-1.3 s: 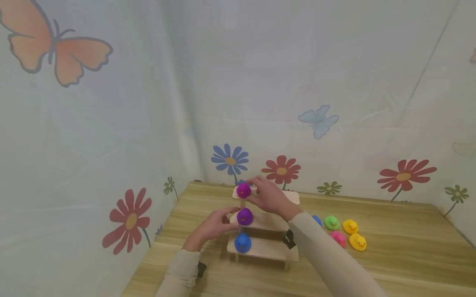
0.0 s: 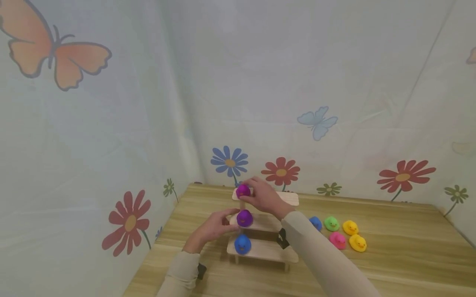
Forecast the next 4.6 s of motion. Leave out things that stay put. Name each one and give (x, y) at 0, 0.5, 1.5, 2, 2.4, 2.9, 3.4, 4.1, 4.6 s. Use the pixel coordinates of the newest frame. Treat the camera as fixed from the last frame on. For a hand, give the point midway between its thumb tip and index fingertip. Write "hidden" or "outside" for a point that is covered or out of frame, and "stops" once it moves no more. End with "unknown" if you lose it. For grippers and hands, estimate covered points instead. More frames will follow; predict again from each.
magenta rubber duck: (242, 191) (247, 192) (273, 194) (290, 196) (302, 200) (314, 209) (322, 223) (328, 248) (325, 255)
right hand: (236, 190) (239, 192) (265, 195) (281, 197) (293, 201) (306, 208) (314, 223) (318, 249) (318, 255)

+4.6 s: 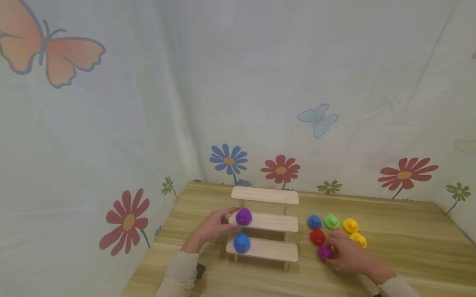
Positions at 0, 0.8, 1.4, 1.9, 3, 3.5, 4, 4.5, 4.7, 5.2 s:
right hand: (318, 254) (316, 252) (313, 246) (299, 242) (269, 233) (257, 226) (251, 220) (242, 216) (239, 215) (238, 216)

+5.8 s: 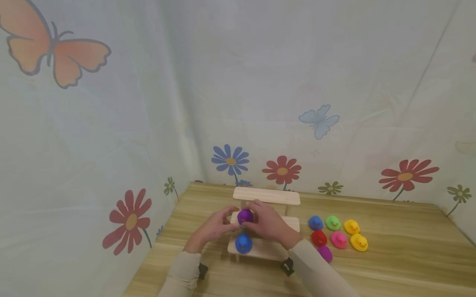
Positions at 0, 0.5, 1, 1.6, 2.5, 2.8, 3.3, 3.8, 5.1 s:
purple rubber duck: (245, 217) (247, 217) (257, 220) (270, 221) (295, 222) (306, 222) (323, 227) (337, 236) (346, 253)
right hand: (237, 216) (239, 216) (248, 218) (261, 220) (287, 220) (299, 220) (316, 225) (327, 232) (336, 251)

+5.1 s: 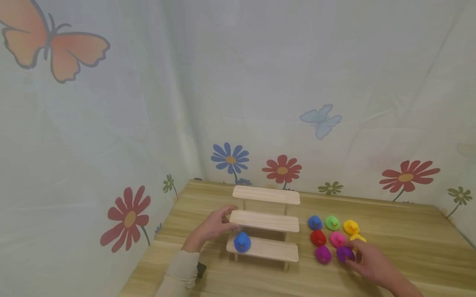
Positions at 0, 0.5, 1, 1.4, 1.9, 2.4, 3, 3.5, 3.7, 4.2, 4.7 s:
right hand: (335, 252) (335, 254) (335, 255) (335, 255) (334, 255) (333, 254) (331, 253) (314, 252) (308, 254) (294, 255) (275, 253)

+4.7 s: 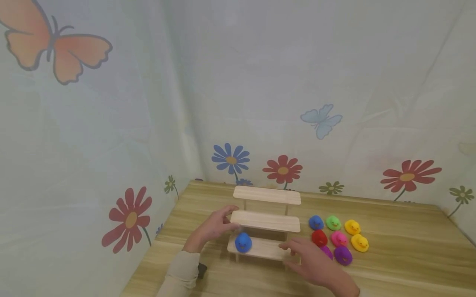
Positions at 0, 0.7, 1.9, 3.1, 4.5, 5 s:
blue rubber duck: (243, 243) (243, 243) (243, 242) (244, 243) (290, 246) (313, 241)
right hand: (276, 253) (255, 247) (240, 243) (239, 242) (284, 245) (307, 241)

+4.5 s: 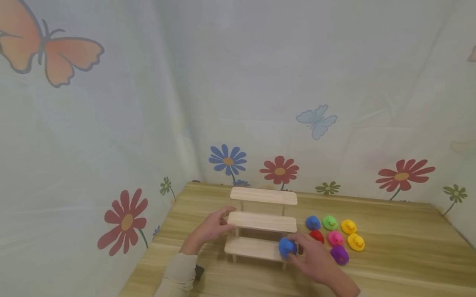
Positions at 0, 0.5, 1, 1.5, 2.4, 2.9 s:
blue rubber duck: (287, 247) (310, 242) (327, 243) (339, 244) (356, 249) (363, 258)
right hand: (281, 245) (304, 241) (320, 241) (332, 243) (349, 247) (356, 257)

